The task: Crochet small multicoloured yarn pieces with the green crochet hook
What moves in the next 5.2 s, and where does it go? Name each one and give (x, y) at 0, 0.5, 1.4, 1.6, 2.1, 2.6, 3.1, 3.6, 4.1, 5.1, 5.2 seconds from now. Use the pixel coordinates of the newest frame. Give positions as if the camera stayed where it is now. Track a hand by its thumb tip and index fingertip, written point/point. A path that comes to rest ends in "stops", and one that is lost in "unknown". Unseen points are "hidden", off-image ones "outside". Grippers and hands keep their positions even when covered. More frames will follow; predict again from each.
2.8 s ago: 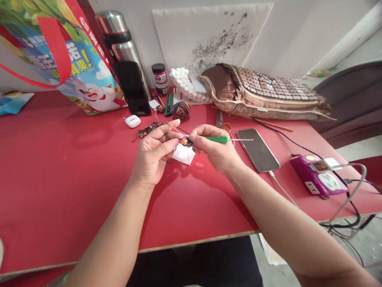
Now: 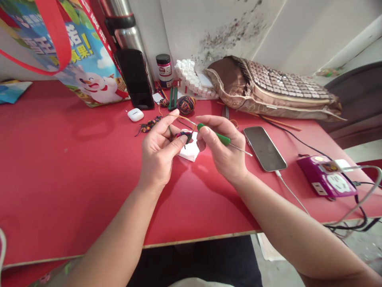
green crochet hook: (215, 135) (210, 145) (201, 133) (198, 131) (198, 137) (212, 140) (210, 140) (212, 131) (214, 131) (220, 134) (221, 133)
small multicoloured crochet piece: (186, 137) (185, 140) (179, 130) (176, 129) (175, 131) (185, 136) stops
left hand: (191, 135)/(181, 112) (203, 140)/(192, 115) (189, 133)/(182, 116) (186, 130)/(177, 114) (185, 133)/(180, 116) (192, 137)/(190, 119) (193, 135)/(187, 116) (193, 136)/(189, 121) (195, 138)/(190, 120) (191, 136)/(188, 120) (191, 137)/(189, 122)
right hand: (200, 128)/(196, 122) (192, 138)/(189, 130) (180, 153)/(183, 116) (172, 156)/(175, 147) (177, 164)/(180, 165) (195, 135)/(192, 128) (196, 135)/(194, 129) (204, 122)/(199, 126) (203, 121)/(200, 126) (203, 124)/(205, 131) (205, 122)/(205, 129)

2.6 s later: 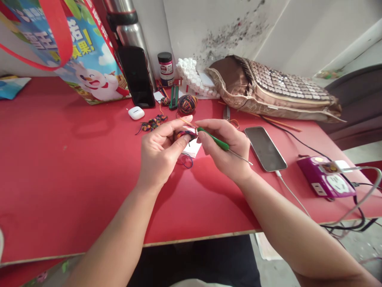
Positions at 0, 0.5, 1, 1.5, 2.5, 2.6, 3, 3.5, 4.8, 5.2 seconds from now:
green crochet hook: (214, 139) (212, 139) (214, 129) (216, 130) (223, 133) (223, 132) (221, 130) (220, 130) (228, 131) (227, 131)
right hand: (197, 133)/(194, 126) (198, 134)/(196, 127) (207, 120)/(201, 125) (205, 119)/(201, 125) (206, 122)/(207, 130) (208, 121)/(207, 128) (208, 120)/(204, 121) (209, 118)/(202, 122) (212, 116)/(213, 136) (211, 115)/(210, 134)

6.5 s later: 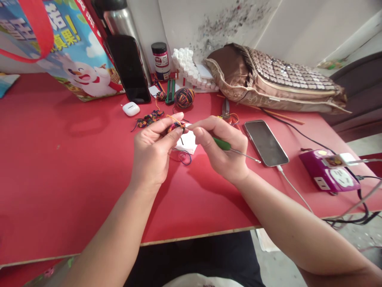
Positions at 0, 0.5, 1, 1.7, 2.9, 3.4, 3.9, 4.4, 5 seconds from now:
green crochet hook: (215, 140) (203, 144) (197, 150) (214, 140) (230, 131) (226, 137) (228, 136) (230, 134) (228, 141)
small multicoloured crochet piece: (178, 128) (174, 127) (172, 126) (178, 130) (183, 138) (182, 135) (181, 134) (184, 134) (184, 132)
left hand: (185, 127)/(184, 115) (179, 125)/(178, 111) (181, 124)/(175, 109) (180, 127)/(184, 112) (187, 135)/(194, 132) (190, 133)/(193, 119) (186, 132)/(192, 110) (187, 131)/(195, 113) (184, 128)/(194, 110)
right hand: (194, 131)/(188, 135) (189, 142)/(177, 133) (185, 144)/(171, 128) (197, 133)/(186, 138) (211, 113)/(200, 132) (210, 115)/(200, 135) (211, 113)/(200, 136) (212, 109)/(201, 133) (211, 120)/(205, 148)

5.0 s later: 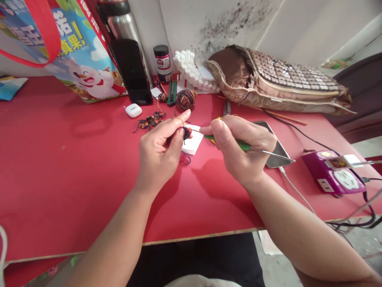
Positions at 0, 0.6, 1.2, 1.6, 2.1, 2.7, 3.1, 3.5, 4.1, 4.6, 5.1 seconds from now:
green crochet hook: (228, 142) (233, 128) (232, 125) (234, 128) (232, 130) (231, 126) (231, 132) (227, 127) (228, 132) (226, 136) (234, 125)
small multicoloured crochet piece: (185, 133) (189, 136) (190, 136) (189, 135) (187, 140) (189, 141) (185, 139) (185, 139) (185, 139) (189, 146) (189, 144)
left hand: (185, 129)/(195, 112) (188, 132)/(198, 115) (191, 132)/(198, 114) (190, 132)/(196, 116) (192, 135)/(205, 124) (190, 138)/(206, 126) (189, 135)/(196, 118) (183, 143)/(207, 127) (185, 134)/(199, 122) (186, 146)/(210, 136) (190, 141)/(204, 125)
right hand: (211, 122)/(205, 149) (223, 98)/(209, 125) (228, 91)/(210, 127) (224, 101)/(208, 123) (217, 105)/(205, 129) (220, 96)/(204, 125) (219, 105)/(201, 127) (225, 91)/(206, 128) (221, 100)/(200, 128) (208, 112)/(204, 139) (231, 88)/(212, 131)

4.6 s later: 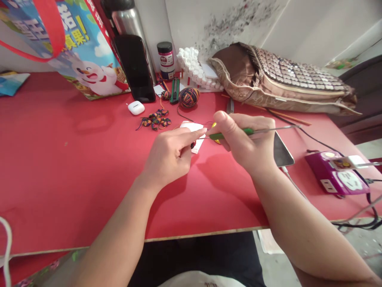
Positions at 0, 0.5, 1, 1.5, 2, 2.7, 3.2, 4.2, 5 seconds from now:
green crochet hook: (232, 134) (240, 123) (234, 123) (233, 123) (229, 123) (225, 124) (222, 122) (211, 118) (210, 123)
small multicoloured crochet piece: (193, 144) (193, 141) (192, 138) (193, 135) (195, 132) (194, 131) (192, 129) (185, 125) (187, 129)
left hand: (189, 144)/(214, 134) (195, 138)/(209, 122) (196, 135)/(204, 114) (196, 132)/(202, 110) (196, 129)/(201, 117) (198, 128)/(199, 119) (196, 130)/(198, 120) (194, 123)/(185, 106) (195, 127)/(187, 107)
right hand: (215, 109)/(208, 137) (239, 85)/(217, 129) (240, 87)/(211, 126) (237, 88)/(213, 129) (235, 91)/(213, 128) (234, 87)/(212, 128) (223, 98)/(205, 124) (206, 100)/(196, 115) (204, 105)/(197, 121)

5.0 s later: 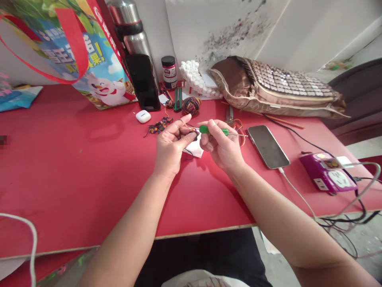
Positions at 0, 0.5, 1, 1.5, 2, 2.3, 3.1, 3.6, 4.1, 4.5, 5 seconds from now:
green crochet hook: (214, 131) (215, 134) (215, 130) (212, 130) (208, 134) (207, 138) (209, 134) (217, 130) (225, 129) (221, 130) (212, 127)
small multicoloured crochet piece: (193, 136) (192, 137) (192, 133) (191, 134) (188, 134) (190, 134) (189, 136) (187, 135) (188, 142) (193, 142) (192, 132)
left hand: (200, 134)/(192, 117) (201, 135)/(192, 119) (198, 132)/(190, 114) (198, 132)/(189, 112) (195, 129)/(186, 117) (203, 133)/(190, 114) (199, 135)/(191, 116) (194, 132)/(186, 111) (195, 142)/(195, 121) (202, 142)/(201, 121) (202, 130)/(194, 116)
right hand: (208, 117)/(201, 129) (208, 120)/(201, 133) (211, 117)/(202, 127) (205, 122)/(198, 127) (199, 131)/(190, 128) (198, 134)/(189, 129) (207, 129)/(197, 129) (212, 117)/(202, 126) (222, 106)/(215, 133) (219, 106)/(210, 131) (217, 105)/(201, 127)

